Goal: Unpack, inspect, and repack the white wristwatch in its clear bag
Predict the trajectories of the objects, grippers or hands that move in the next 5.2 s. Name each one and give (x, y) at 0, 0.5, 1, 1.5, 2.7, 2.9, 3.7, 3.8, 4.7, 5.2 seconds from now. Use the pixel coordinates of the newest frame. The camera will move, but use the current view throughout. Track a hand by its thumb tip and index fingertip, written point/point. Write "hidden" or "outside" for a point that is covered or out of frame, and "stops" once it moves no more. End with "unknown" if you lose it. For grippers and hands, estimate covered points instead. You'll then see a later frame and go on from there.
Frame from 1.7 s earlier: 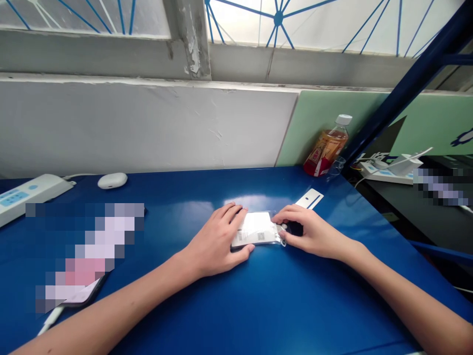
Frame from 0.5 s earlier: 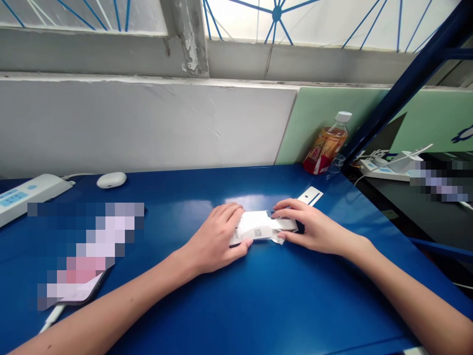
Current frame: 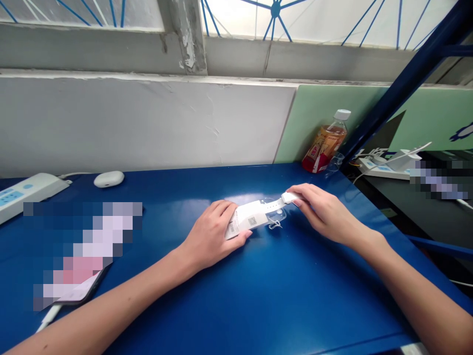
white wristwatch: (290, 198) (315, 196) (321, 194) (300, 230) (298, 199) (300, 201) (268, 193) (268, 192) (274, 190) (276, 192)
clear plastic bag with white insert: (250, 218) (250, 220) (249, 220) (250, 221) (238, 222) stops
left hand: (249, 232)/(242, 214) (246, 234)/(245, 206) (247, 233)/(245, 204) (251, 238)/(258, 214) (285, 230)/(291, 254) (288, 231)/(293, 253) (278, 218)/(292, 240) stops
right hand: (296, 203)/(286, 197) (306, 190)/(307, 189) (315, 188)/(314, 193) (291, 225)/(288, 232) (302, 202)/(283, 203) (300, 197)/(286, 203) (271, 186)/(248, 186) (268, 190)/(247, 191) (283, 174)/(251, 188) (286, 174)/(251, 190)

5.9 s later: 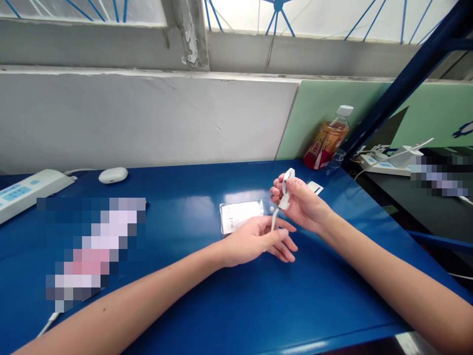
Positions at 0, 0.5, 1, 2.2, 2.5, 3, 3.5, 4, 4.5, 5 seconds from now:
white wristwatch: (286, 185) (280, 185) (276, 186) (281, 185) (282, 185) (282, 184) (282, 183) (289, 174) (287, 192) (274, 201)
left hand: (293, 228)/(294, 232) (290, 224)/(295, 232) (284, 225)/(297, 231) (284, 222)/(296, 229) (283, 221)/(295, 228) (282, 218)/(295, 227) (281, 217)/(294, 227) (286, 230)/(293, 210) (286, 224)/(289, 211) (291, 225)/(291, 229)
right hand: (284, 179)/(277, 180) (274, 187)/(259, 177) (291, 165)/(256, 180) (295, 164)/(259, 177) (294, 165)/(259, 175) (290, 169)/(259, 173) (289, 172)/(260, 172) (297, 163)/(282, 164) (289, 173)/(271, 182) (291, 174)/(258, 181)

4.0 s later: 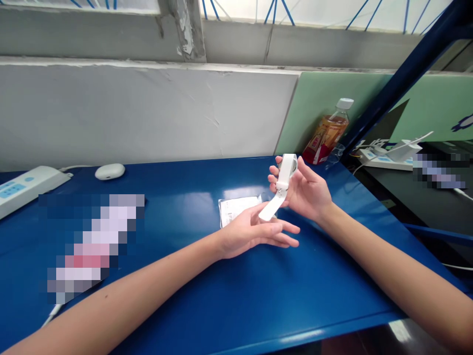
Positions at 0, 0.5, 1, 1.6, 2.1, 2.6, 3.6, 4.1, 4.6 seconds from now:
white wristwatch: (287, 169) (285, 187) (272, 195) (274, 198) (275, 198) (272, 181) (277, 201) (272, 208) (270, 208)
left hand: (284, 224)/(292, 205) (285, 218)/(288, 205) (289, 219)/(289, 223) (291, 224)/(290, 227) (293, 219)/(292, 226) (256, 193)/(266, 182) (248, 224)/(247, 202) stops
right hand: (295, 157)/(281, 158) (288, 167)/(269, 177) (289, 168)/(257, 176) (305, 154)/(257, 174) (299, 158)/(255, 180) (287, 182)/(269, 179) (283, 198)/(276, 199) (273, 206)/(269, 199) (275, 212)/(270, 206)

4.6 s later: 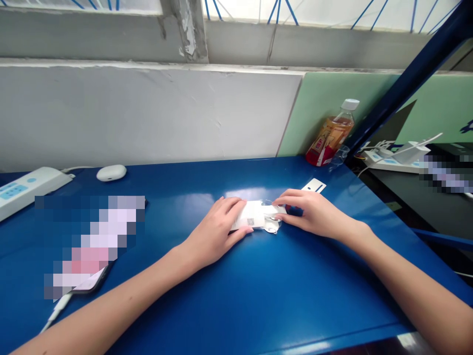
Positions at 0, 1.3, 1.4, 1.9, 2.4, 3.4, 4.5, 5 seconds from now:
right hand: (278, 216)/(273, 209) (281, 226)/(262, 192) (284, 216)/(266, 192) (281, 210)/(268, 198) (274, 227)/(259, 212) (266, 231)/(251, 215) (258, 260)/(253, 207) (276, 215)/(260, 204)

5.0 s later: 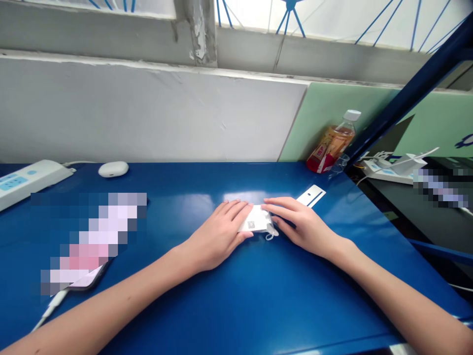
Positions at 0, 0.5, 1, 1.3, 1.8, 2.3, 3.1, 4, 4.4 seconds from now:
white wristwatch: hidden hidden (267, 222) (265, 224) (259, 215) (259, 215) (258, 213) (258, 214) (262, 209)
clear plastic bag with white insert: (255, 219) (266, 209) (269, 236) (268, 238) (261, 227) (261, 227) (261, 226) (260, 226) (258, 218)
left hand: (252, 233)/(256, 208) (248, 227)/(249, 200) (252, 244)/(254, 199) (259, 262)/(260, 211) (256, 248)/(253, 204) (257, 250)/(251, 203) (257, 249)/(251, 204) (254, 246)/(249, 203) (243, 224)/(249, 207)
right hand: (277, 219)/(262, 208) (288, 209)/(280, 206) (275, 204)/(270, 205) (273, 210)/(266, 207) (275, 251)/(263, 200) (272, 250)/(265, 198) (277, 249)/(269, 196) (277, 248)/(266, 199) (278, 221)/(270, 209)

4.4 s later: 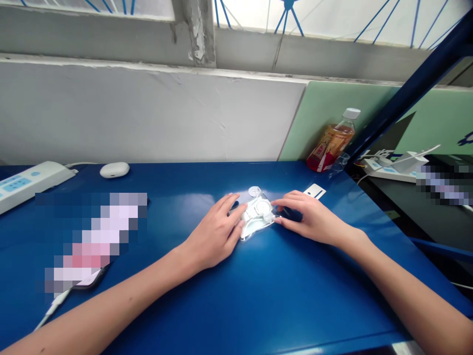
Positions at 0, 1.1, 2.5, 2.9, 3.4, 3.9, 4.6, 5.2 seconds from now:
left hand: (242, 224)/(249, 207) (252, 233)/(240, 200) (248, 237)/(242, 202) (249, 236)/(242, 203) (247, 235)/(244, 204) (246, 226)/(247, 207) (246, 230)/(244, 194) (246, 227)/(241, 195)
right hand: (278, 220)/(269, 208) (280, 230)/(271, 198) (278, 234)/(270, 198) (276, 236)/(269, 197) (276, 240)/(268, 201) (279, 221)/(264, 213) (281, 208)/(271, 199) (276, 224)/(267, 203)

